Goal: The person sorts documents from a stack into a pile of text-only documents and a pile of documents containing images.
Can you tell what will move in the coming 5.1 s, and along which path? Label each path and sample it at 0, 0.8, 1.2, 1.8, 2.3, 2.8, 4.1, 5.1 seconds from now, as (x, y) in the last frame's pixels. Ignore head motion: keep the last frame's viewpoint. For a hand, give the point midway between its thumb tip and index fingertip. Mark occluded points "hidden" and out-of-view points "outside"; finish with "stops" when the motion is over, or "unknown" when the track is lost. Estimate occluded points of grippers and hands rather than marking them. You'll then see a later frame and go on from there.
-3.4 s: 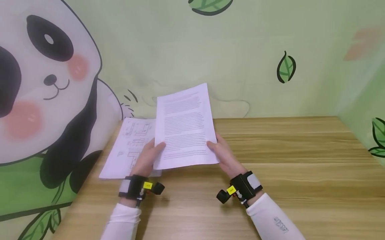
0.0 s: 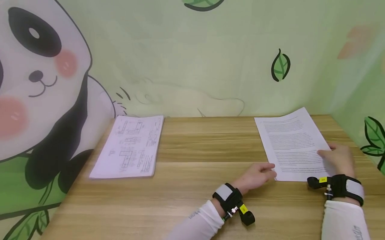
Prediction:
technical drawing sheet: (131, 145) (131, 145) (131, 145) (131, 145) (131, 145) (131, 145) (131, 145) (140, 145)
left hand: (267, 165) (264, 164) (251, 152) (225, 138) (197, 130) (168, 126) (123, 141) (129, 144)

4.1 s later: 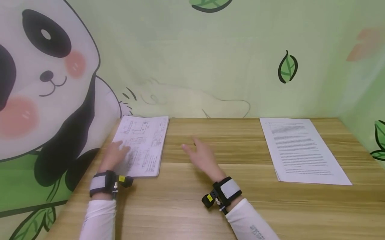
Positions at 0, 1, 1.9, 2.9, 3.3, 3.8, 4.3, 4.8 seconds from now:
technical drawing sheet: (139, 145) (146, 145) (162, 141) (186, 127) (203, 126) (216, 133) (218, 144) (217, 147)
left hand: (129, 141) (134, 144) (142, 140) (165, 131) (180, 131) (191, 134) (193, 143) (190, 145)
right hand: (186, 138) (172, 145) (175, 146) (205, 131) (221, 130) (232, 139) (234, 147) (236, 148)

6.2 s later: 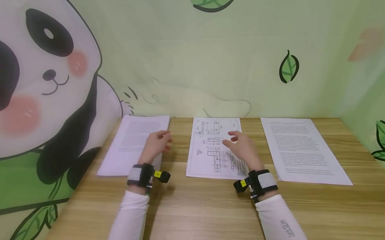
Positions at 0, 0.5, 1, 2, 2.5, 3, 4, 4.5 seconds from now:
partial-page text sheet: (136, 144) (136, 144) (136, 144) (142, 143) (152, 143) (161, 142) (174, 126) (185, 124)
left hand: (171, 132) (159, 133) (141, 137) (130, 143) (136, 142) (143, 141) (154, 130) (163, 129)
right hand: (221, 136) (207, 134) (194, 137) (176, 145) (173, 145) (177, 147) (194, 132) (205, 130)

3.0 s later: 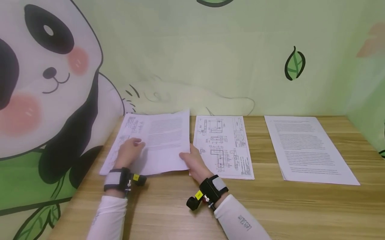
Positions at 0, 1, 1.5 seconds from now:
partial-page text sheet: (164, 142) (177, 125) (189, 123)
left hand: (145, 140) (156, 129) (165, 128)
right hand: (179, 146) (197, 131) (208, 129)

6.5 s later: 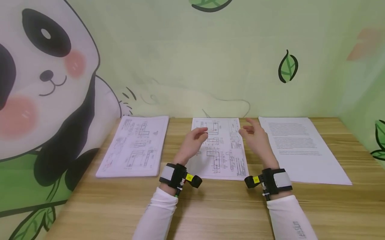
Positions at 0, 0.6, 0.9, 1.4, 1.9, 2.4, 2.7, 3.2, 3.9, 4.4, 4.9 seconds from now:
technical drawing sheet: (137, 145) (137, 145) (137, 145) (137, 145) (137, 145) (137, 145) (138, 144) (142, 143) (145, 143) (148, 142) (152, 142)
left hand: (205, 130) (179, 130) (165, 131) (150, 131) (126, 134) (126, 141) (127, 141) (130, 141) (133, 141) stops
right hand: (237, 123) (215, 125) (202, 129) (183, 138) (166, 147) (160, 151) (159, 151) (161, 149) (168, 145) stops

